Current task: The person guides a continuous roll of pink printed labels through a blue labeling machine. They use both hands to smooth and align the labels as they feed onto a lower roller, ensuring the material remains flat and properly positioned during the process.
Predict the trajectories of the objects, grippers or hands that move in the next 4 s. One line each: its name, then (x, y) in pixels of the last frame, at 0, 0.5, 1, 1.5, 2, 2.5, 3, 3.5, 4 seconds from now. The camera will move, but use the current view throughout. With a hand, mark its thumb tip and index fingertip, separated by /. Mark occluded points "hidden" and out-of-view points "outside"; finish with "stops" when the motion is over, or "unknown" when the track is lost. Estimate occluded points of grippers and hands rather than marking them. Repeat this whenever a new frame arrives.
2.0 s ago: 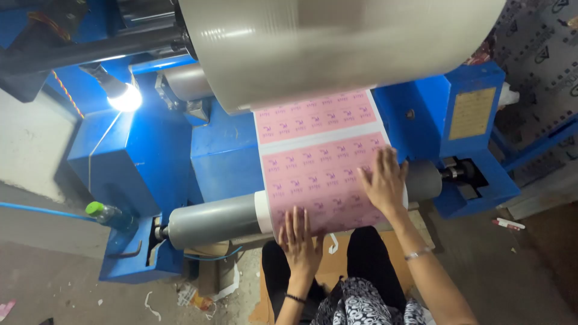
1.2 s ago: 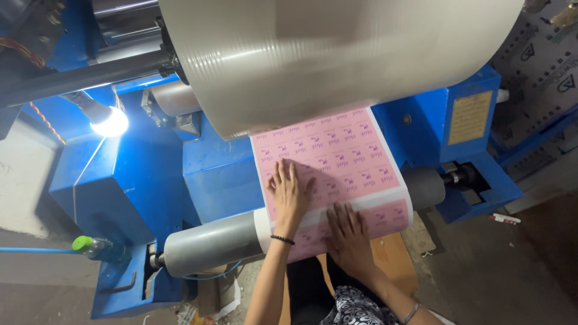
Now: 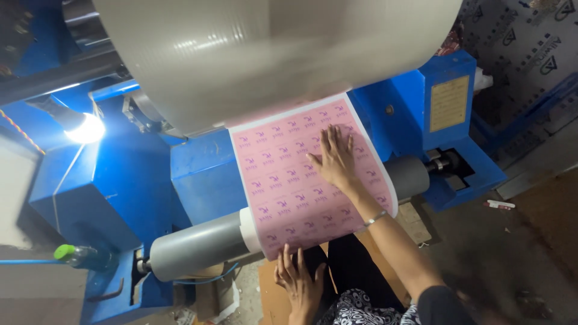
left hand: (323, 264)/(298, 247) (307, 202)/(281, 183) (307, 192)/(279, 177) (321, 237)/(296, 217) (314, 237)/(297, 219) (298, 178)/(272, 164) (311, 220)/(285, 203) (299, 201)/(277, 184) (299, 184)/(271, 170)
right hand: (307, 153)/(323, 127) (327, 194)/(338, 170) (339, 238)/(349, 213) (339, 156)/(358, 133) (322, 183)/(335, 155) (343, 219)/(353, 197) (322, 156)/(341, 130) (313, 199)/(323, 169) (341, 223)/(346, 204)

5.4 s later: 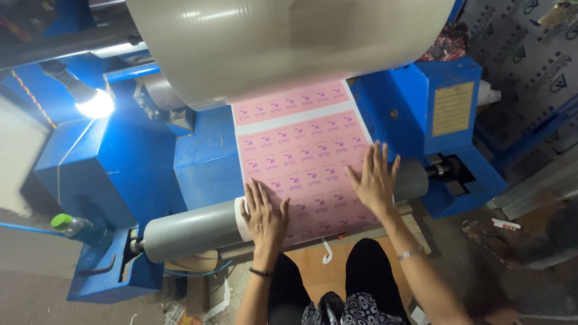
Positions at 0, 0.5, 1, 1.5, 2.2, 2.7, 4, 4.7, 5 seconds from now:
left hand: (287, 199)/(256, 183) (288, 212)/(261, 195) (279, 158)/(253, 147) (289, 201)/(259, 185) (282, 160)/(254, 144) (290, 185)/(263, 167) (309, 175)/(290, 154) (323, 233)/(303, 209) (325, 246)/(306, 223)
right hand: (346, 168)/(370, 146) (300, 181)/(316, 150) (319, 217)/(332, 190) (326, 147)/(349, 125) (320, 195)/(341, 165) (355, 170)/(372, 145) (364, 221)/(372, 199) (296, 149)/(306, 122) (302, 179)/(312, 151)

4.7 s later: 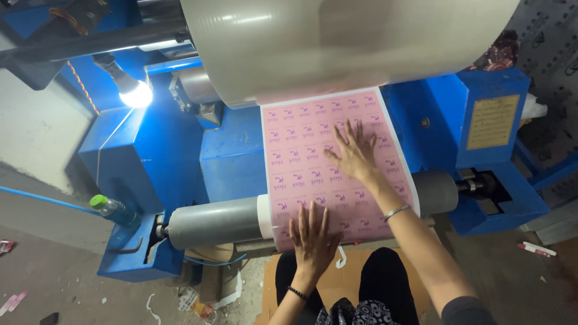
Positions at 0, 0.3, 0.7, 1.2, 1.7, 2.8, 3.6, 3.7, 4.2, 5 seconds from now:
left hand: (343, 235)/(324, 209) (343, 249)/(326, 224) (339, 161)/(322, 140) (340, 168)/(311, 146) (352, 213)/(325, 187) (334, 173)/(312, 154) (347, 252)/(325, 225) (349, 258)/(327, 232) (346, 175)/(317, 153) (338, 198)/(303, 176)
right hand: (323, 149)/(334, 122) (326, 180)/(338, 152) (332, 206)/(344, 175) (352, 240)/(361, 217) (323, 146)/(340, 117) (340, 231)/(349, 205) (325, 166)/(340, 141) (329, 177)/(342, 153) (339, 216)/(351, 192) (343, 168)/(358, 144)

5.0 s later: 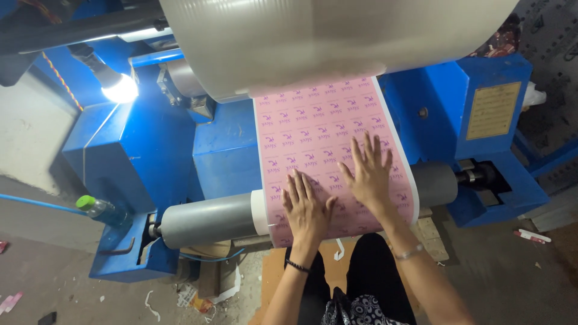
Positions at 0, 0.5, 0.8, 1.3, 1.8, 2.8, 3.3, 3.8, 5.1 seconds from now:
left hand: (336, 196)/(300, 174) (336, 205)/(313, 177) (327, 188)/(299, 166) (337, 239)/(315, 211) (341, 221)/(306, 191) (346, 220)/(313, 191) (346, 260)/(324, 236) (338, 202)/(315, 177) (340, 229)/(319, 203)
right hand: (340, 165)/(356, 139) (343, 214)/(352, 190) (350, 240)/(359, 215) (391, 152)/(354, 148) (336, 173)/(354, 137) (437, 182)/(370, 170) (398, 195)/(357, 166) (330, 158)/(348, 132) (343, 166)/(359, 140)

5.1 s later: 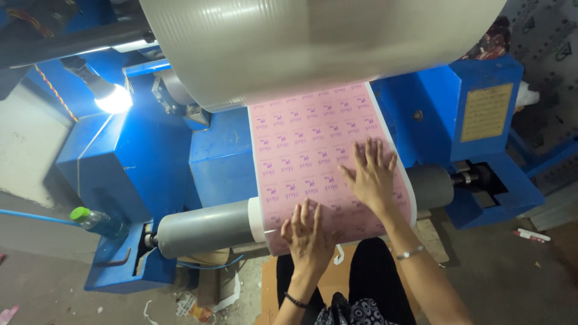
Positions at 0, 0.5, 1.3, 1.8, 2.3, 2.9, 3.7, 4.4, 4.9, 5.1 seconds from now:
left hand: (339, 230)/(317, 205) (308, 170)/(276, 152) (317, 255)/(293, 218) (278, 166)/(276, 161) (308, 197)/(275, 179) (302, 216)/(285, 201) (312, 188)/(273, 166) (311, 225)/(291, 213) (320, 157)/(282, 137) (325, 177)/(288, 155)
right hand: (340, 166)/(356, 141) (357, 207)/(368, 183) (347, 170)/(359, 144) (362, 214)/(372, 189) (396, 151)/(407, 131) (366, 176)/(382, 148) (382, 189)/(405, 158) (323, 174)/(344, 145) (336, 219)/(357, 191) (345, 237)/(360, 208)

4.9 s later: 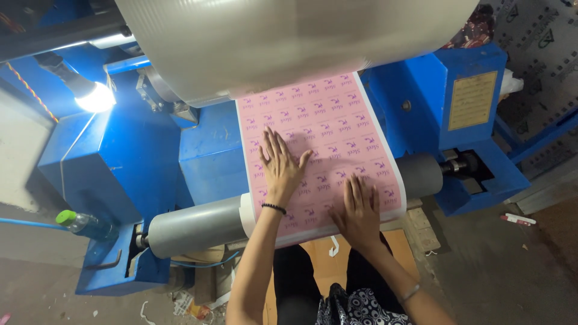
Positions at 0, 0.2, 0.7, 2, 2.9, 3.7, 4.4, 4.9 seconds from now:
left hand: (312, 150)/(273, 130) (318, 170)/(280, 148) (335, 219)/(292, 190) (321, 185)/(281, 164) (310, 184)/(279, 156) (325, 241)/(309, 190) (311, 237)/(305, 209) (328, 198)/(303, 162)
right hand: (330, 212)/(350, 182) (339, 229)/(353, 200) (311, 135)/(335, 101) (345, 192)/(361, 164) (321, 191)/(334, 160) (344, 205)/(333, 141) (340, 228)/(328, 185) (338, 248)/(342, 222)

